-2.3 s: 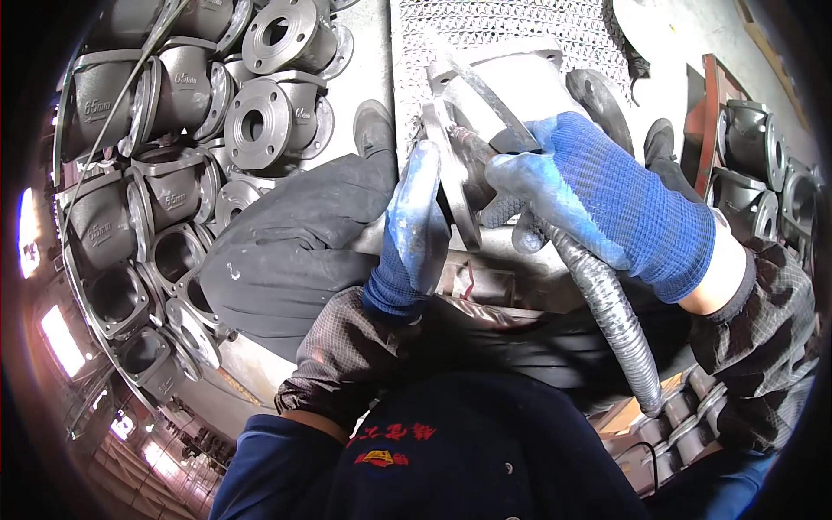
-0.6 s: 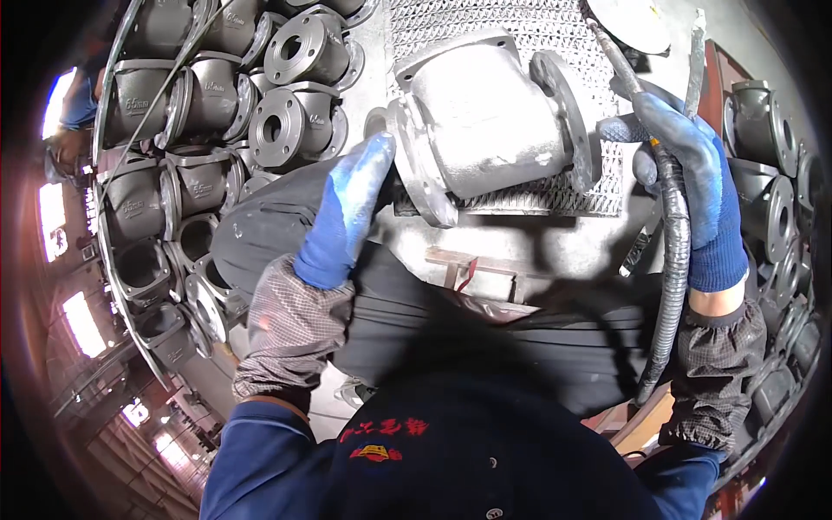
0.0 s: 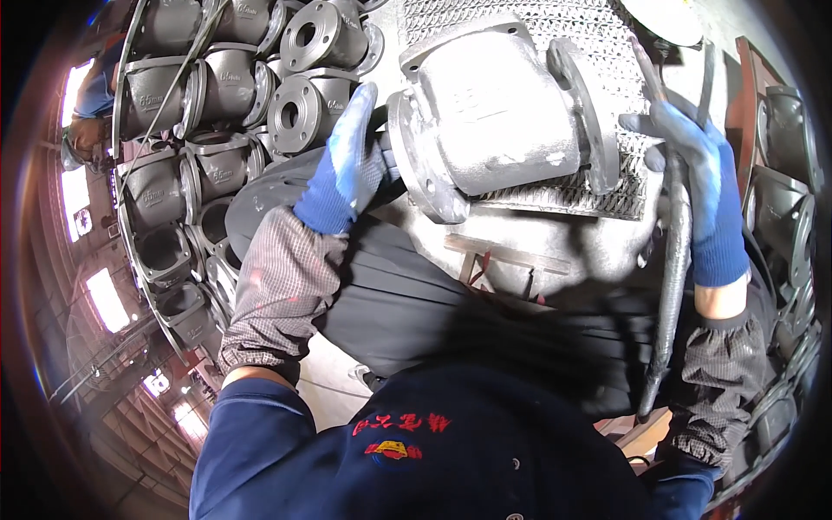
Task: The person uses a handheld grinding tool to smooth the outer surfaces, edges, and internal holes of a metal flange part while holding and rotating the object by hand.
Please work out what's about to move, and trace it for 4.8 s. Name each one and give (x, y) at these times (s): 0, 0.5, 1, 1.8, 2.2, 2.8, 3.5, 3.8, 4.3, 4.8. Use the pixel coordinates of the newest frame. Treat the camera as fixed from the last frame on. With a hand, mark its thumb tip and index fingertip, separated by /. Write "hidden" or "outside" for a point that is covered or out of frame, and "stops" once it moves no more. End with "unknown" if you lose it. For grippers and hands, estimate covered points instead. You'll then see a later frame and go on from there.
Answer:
gray cast metal flanged valve body: (497, 114) (499, 90) (479, 91) (484, 79) (477, 111) (454, 122) (484, 114) (482, 102) stops
pencil grinder with black hose: (671, 136) (626, 132) (602, 109) (447, 167) (598, 68) (488, 58) (387, 162) (384, 167) (384, 175) (384, 174)
flat metal scraper blade: (705, 101) (638, 54) (621, 55) (497, 154) (636, 31) (532, 84) (615, 247) (574, 232) (554, 199) (552, 198)
left hand: (366, 85)/(412, 86) (394, 55)/(419, 45) (369, 87)/(395, 67) (398, 122)/(434, 99) (436, 170)/(429, 134) (321, 56)/(416, 49) (390, 105)/(382, 62) (364, 110)/(378, 66) (352, 98)/(385, 67) (370, 114)/(386, 71)
right hand: (670, 104)/(650, 97) (604, 59)/(596, 58) (588, 61)/(589, 56) (451, 172)/(454, 116) (587, 36)/(610, 9) (468, 54)/(478, 2) (714, 163)/(623, 153) (526, 210)/(508, 153) (496, 167)/(475, 168) (473, 170)/(465, 172)

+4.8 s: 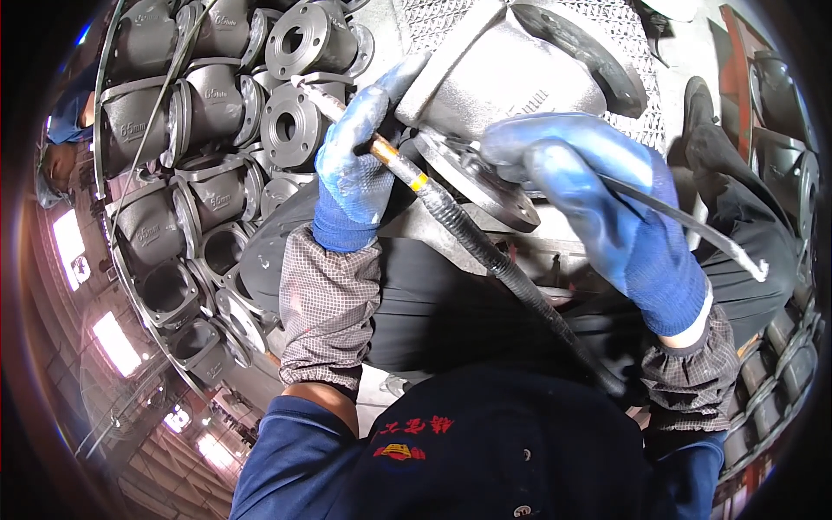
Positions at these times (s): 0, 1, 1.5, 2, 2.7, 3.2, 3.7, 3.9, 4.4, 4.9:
gray cast metal flanged valve body: (514, 88) (520, 71) (499, 86) (500, 93) (511, 106) (516, 102) (526, 99) (507, 95) stops
pencil grinder with black hose: (416, 179) (412, 141) (635, 78) (624, 118) (644, 124) (646, 150) (587, 203) (589, 196) (720, 129) (627, 116)
flat metal scraper blade: (621, 190) (438, 87) (644, 27) (644, 65) (651, 61) (681, 100) (605, 178) (610, 176) (766, 124) (659, 96)
left hand: (395, 115)/(402, 67) (338, 85)/(414, 57) (415, 50)/(408, 13) (405, 112)/(412, 86) (422, 99)/(408, 48) (417, 63)/(426, 24) (431, 67)/(432, 28) (417, 79)/(398, 29) (407, 70)/(405, 28) (404, 69)/(386, 24)
right hand: (545, 168)/(521, 170) (416, 148)/(416, 149) (623, 41)/(605, 33) (617, 78)/(604, 74) (623, 83)/(605, 70) (635, 152)/(611, 103) (583, 220)/(563, 181) (587, 218)/(567, 182) (735, 127)/(699, 97) (626, 111)/(615, 101)

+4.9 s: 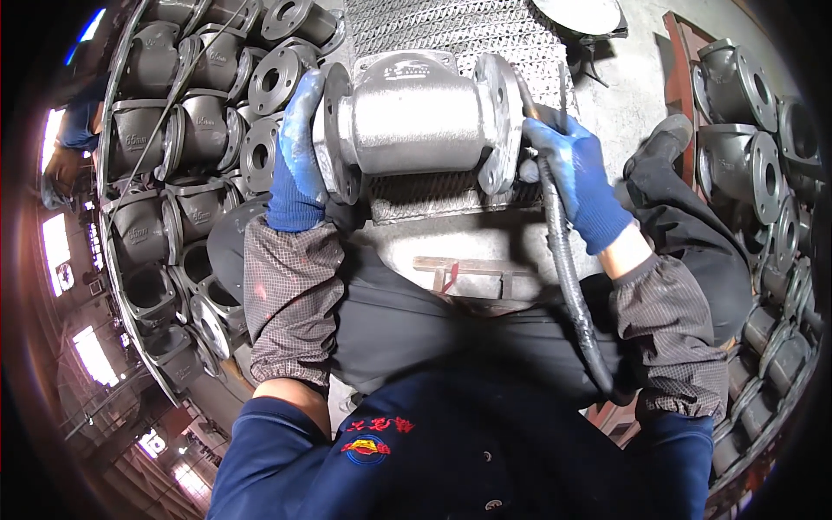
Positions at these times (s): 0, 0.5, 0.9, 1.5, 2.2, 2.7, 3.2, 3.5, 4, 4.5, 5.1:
gray cast metal flanged valve body: (416, 120) (422, 98) (419, 133) (439, 95) (445, 117) (442, 139) (432, 127) (445, 109) (377, 162) (377, 162) (430, 135)
pencil grinder with black hose: (534, 127) (534, 126) (547, 119) (555, 57) (570, 105) (564, 115) (424, 208) (389, 175) (382, 280) (440, 190) (570, 207)
flat metal scraper blade: (564, 104) (547, 67) (547, 65) (576, 10) (574, 45) (565, 49) (443, 180) (393, 136) (393, 260) (454, 202) (598, 56)
left hand: (334, 106)/(324, 72) (347, 88)/(343, 57) (332, 124)/(315, 89) (358, 80)/(370, 72) (313, 85)/(339, 64) (340, 107)/(351, 78) (323, 99)/(344, 86) (333, 103)/(358, 93) (339, 259)/(354, 218) (340, 193)/(378, 161) (322, 101)/(346, 88)
right hand: (528, 122)/(526, 117) (525, 81)/(507, 82) (506, 98)/(495, 88) (535, 32)/(537, 27) (532, 69)/(517, 57) (535, 71)/(530, 60) (409, 222)/(401, 191) (364, 194)/(373, 188) (375, 300)/(370, 297) (420, 217)/(440, 201) (578, 67)/(575, 71)

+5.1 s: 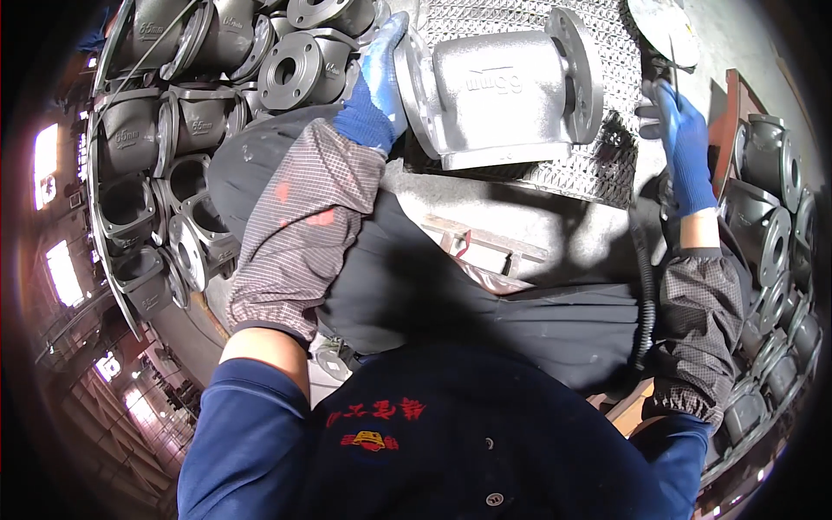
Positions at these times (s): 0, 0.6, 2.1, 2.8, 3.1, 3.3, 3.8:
gray cast metal flanged valve body: (499, 94) (533, 72) (540, 96) stops
flat metal scraper blade: (676, 84) (667, 55) hidden (574, 283) (565, 283) (488, 128) (479, 130)
left hand: (396, 20)/(424, 17) outside (418, 52)/(445, 34) (427, 56)/(454, 42) (423, 53)/(452, 39) (427, 55)/(448, 37) (426, 60)/(440, 37)
right hand: (657, 86)/(649, 87) (636, 60)/(630, 38) (575, 187)/(567, 134) (520, 181)/(508, 123) (518, 179)/(509, 131) (511, 180)/(510, 139) (510, 188)/(507, 135)

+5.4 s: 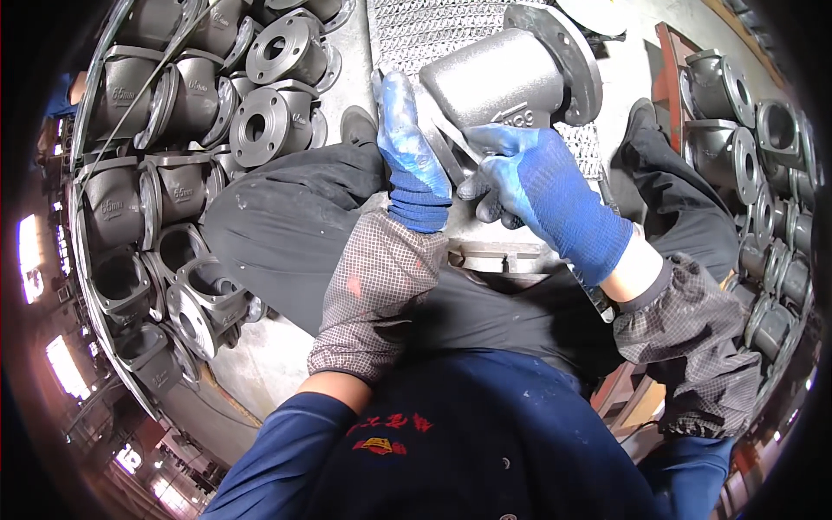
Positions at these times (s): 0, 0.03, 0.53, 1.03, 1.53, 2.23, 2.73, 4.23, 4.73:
gray cast metal flanged valve body: (497, 91) (497, 91) (496, 88) (496, 91) (494, 90) (490, 87) (489, 86) (474, 70) (477, 64)
flat metal scraper blade: (471, 151) (472, 150) (469, 146) (477, 155) (478, 160) (464, 156) (466, 154) (555, 27) (622, 44)
left hand: (394, 78)/(420, 59) (392, 78)/(421, 59) (390, 77)/(414, 57) (388, 71)/(413, 54) (386, 65)/(410, 52) (383, 63)/(405, 51) (384, 63)/(410, 53) outside/(381, 4) (489, 75)/(482, 52)
right hand: (486, 169)/(475, 136) (484, 170)/(474, 137) (486, 160)/(477, 136) (492, 172)/(476, 140) (492, 185)/(482, 153) (480, 173)/(474, 139) (481, 174)/(466, 145) (548, 22)/(543, 28) (638, 10)/outside

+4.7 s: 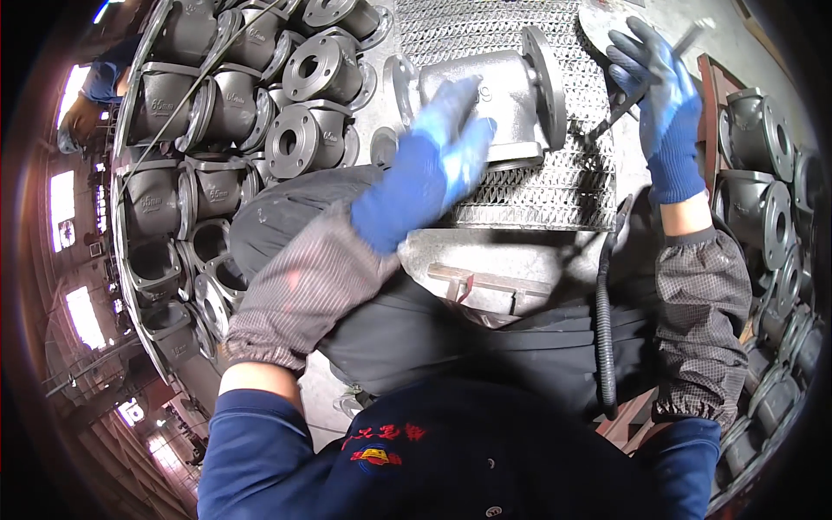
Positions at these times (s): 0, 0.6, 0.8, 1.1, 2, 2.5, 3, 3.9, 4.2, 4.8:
gray cast metal flanged valve body: (487, 104) (487, 104) (487, 104) (487, 104) (489, 119) (493, 119) (516, 116) (489, 195) (465, 205) (502, 140)
flat metal scraper blade: (643, 84) (661, 144) (619, 177) (669, 106) (595, 64) (599, 84) (663, 39) (569, 109) (522, 122) (575, 121)
left hand: (486, 122)/(484, 95) (482, 242)/(485, 239) (477, 241)/(479, 233) (428, 197)/(430, 205) (404, 90)/(408, 76) (421, 89)/(424, 63) (488, 109)/(424, 59) (406, 127)/(447, 121) (400, 131)/(442, 128) (394, 82)/(433, 86)
right hand: (661, 44)/(635, 24) (618, 137)/(606, 128) (598, 162)/(590, 152) (648, 124)/(637, 106) (590, 92)/(565, 84) (587, 100)/(566, 95) (643, 44)/(627, 43) (543, 114)/(530, 128) (498, 143)/(490, 139) (539, 71)/(518, 31)

